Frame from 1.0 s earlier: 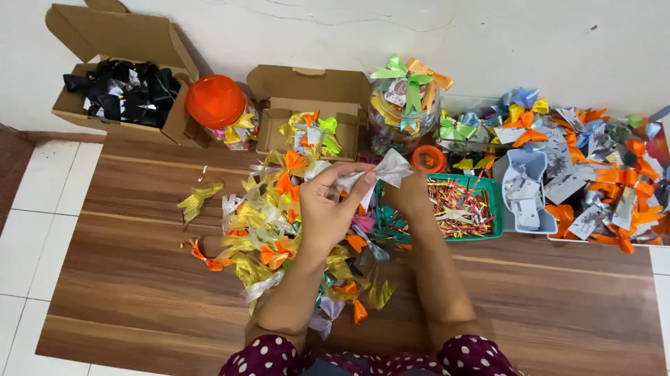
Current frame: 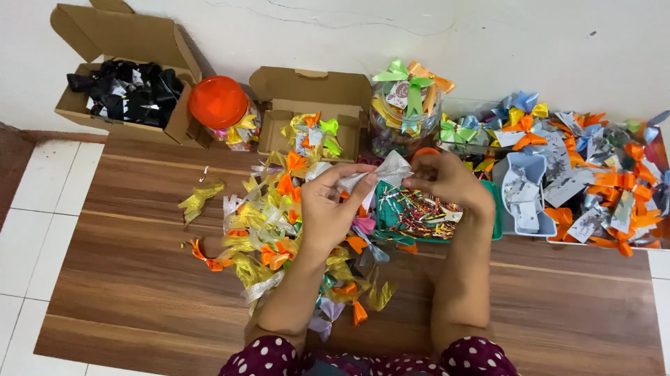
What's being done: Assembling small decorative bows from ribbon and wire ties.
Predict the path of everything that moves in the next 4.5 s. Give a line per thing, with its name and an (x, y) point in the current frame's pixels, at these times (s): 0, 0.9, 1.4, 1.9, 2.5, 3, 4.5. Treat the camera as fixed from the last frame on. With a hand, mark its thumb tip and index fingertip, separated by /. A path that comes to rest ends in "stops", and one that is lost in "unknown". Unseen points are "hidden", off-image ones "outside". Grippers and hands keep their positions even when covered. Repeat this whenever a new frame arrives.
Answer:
silver-white ribbon bow: (377, 174) (371, 172) (374, 174) (377, 175) (376, 175) (375, 175) (380, 189)
left hand: (376, 177)/(372, 170) (369, 175)/(366, 167) (374, 178)/(370, 169) (375, 179)/(372, 171) (373, 179)/(371, 172) (374, 179)/(371, 170) (393, 194)/(393, 181)
right hand: (408, 187)/(412, 177) (390, 192)/(397, 201) (407, 189)/(414, 180) (415, 191)/(419, 190) (398, 192)/(407, 195) (415, 199)/(414, 198) (397, 177)/(399, 180)

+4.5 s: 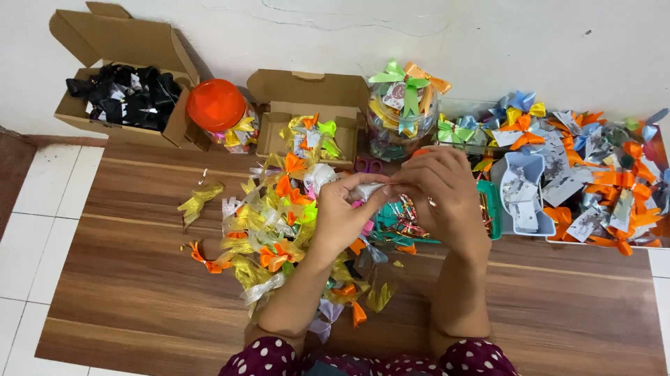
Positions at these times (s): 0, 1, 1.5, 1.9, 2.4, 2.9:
silver-white ribbon bow: (375, 190) (386, 203) (389, 193) (381, 180) (356, 171) (380, 198)
silver wire twist tie: hidden (404, 180) (393, 189) (383, 177) (356, 172) (397, 194)
left hand: (387, 194)/(387, 182) (393, 205)/(400, 197) (394, 195)/(393, 188) (381, 183)/(375, 160) (361, 179)/(360, 168) (388, 206)/(390, 191)
right hand: (391, 178)/(393, 181) (402, 183)/(412, 170) (403, 183)/(398, 182) (395, 175)/(382, 176) (410, 177)/(402, 171) (418, 192)/(405, 188)

